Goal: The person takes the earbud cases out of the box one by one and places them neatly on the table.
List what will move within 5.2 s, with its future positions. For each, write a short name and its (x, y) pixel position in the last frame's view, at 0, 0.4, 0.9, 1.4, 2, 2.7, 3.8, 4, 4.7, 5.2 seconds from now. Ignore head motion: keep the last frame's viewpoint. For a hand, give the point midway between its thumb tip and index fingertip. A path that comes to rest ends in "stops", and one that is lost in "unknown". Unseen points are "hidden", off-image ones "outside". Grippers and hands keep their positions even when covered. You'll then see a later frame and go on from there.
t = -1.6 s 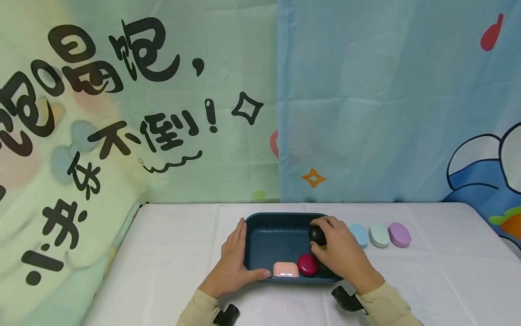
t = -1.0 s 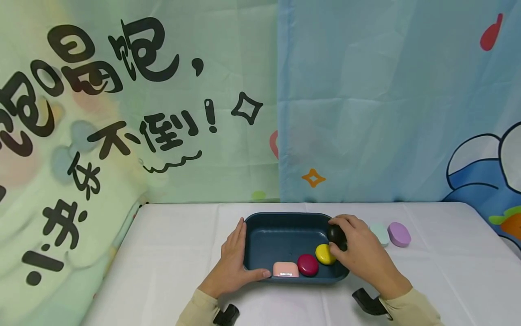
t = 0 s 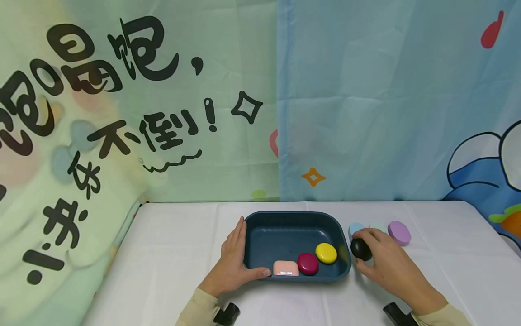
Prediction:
black oval earbud case: (361, 249) (363, 256) (363, 264) stops
pink rectangular earbud case: (286, 268) (286, 268) (286, 268) (286, 268) (286, 268) (286, 268) (283, 271) (283, 271) (288, 260) (298, 253)
right hand: (365, 243) (365, 250) (366, 259) (366, 259) (356, 243) (314, 250) (296, 265) (296, 264) (297, 253) (308, 247)

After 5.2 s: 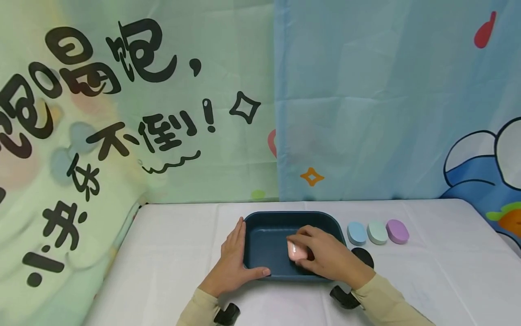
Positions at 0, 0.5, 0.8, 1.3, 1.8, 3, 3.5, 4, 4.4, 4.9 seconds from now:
pink rectangular earbud case: (297, 251) (312, 247) (322, 247) (339, 245) (359, 248) (385, 258) stops
right hand: (307, 245) (322, 243) (331, 242) (347, 242) (364, 244) (388, 254) (387, 255) (388, 252) (376, 239) (351, 237)

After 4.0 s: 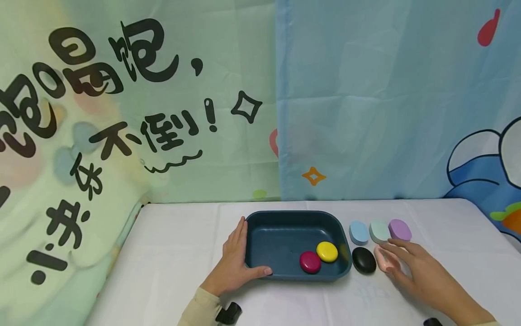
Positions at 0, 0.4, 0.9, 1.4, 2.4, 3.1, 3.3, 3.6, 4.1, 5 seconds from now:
yellow round earbud case: (327, 252) (327, 252) (327, 252) (327, 252) (324, 253) (322, 251) (320, 248) (320, 246) (330, 242) (355, 252)
right hand: (391, 252) (378, 239) (353, 237) (335, 237) (333, 246) (333, 246) (333, 244) (332, 242) (337, 239) (361, 249)

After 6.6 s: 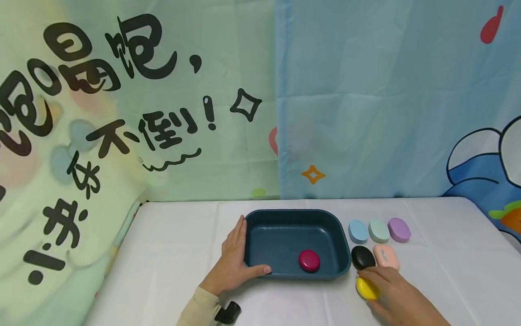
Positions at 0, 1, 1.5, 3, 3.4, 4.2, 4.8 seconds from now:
right hand: (370, 281) (369, 282) (359, 262) (317, 244) (315, 248) (315, 258) (316, 249)

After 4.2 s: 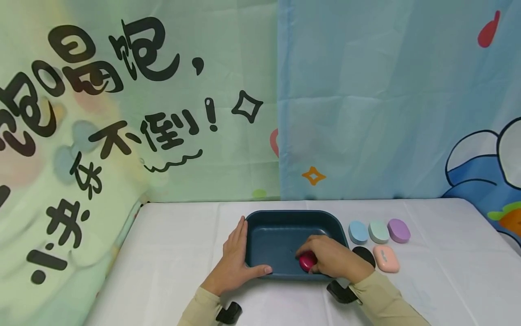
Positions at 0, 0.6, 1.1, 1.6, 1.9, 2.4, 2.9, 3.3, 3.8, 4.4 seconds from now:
magenta round earbud case: (308, 261) (309, 254) (316, 250) (328, 249) (338, 251) (358, 256) (376, 266) (392, 277) (399, 289) (397, 291)
right hand: (315, 259) (316, 250) (322, 245) (331, 244) (341, 246) (361, 253) (378, 262) (391, 272) (398, 285) (396, 286)

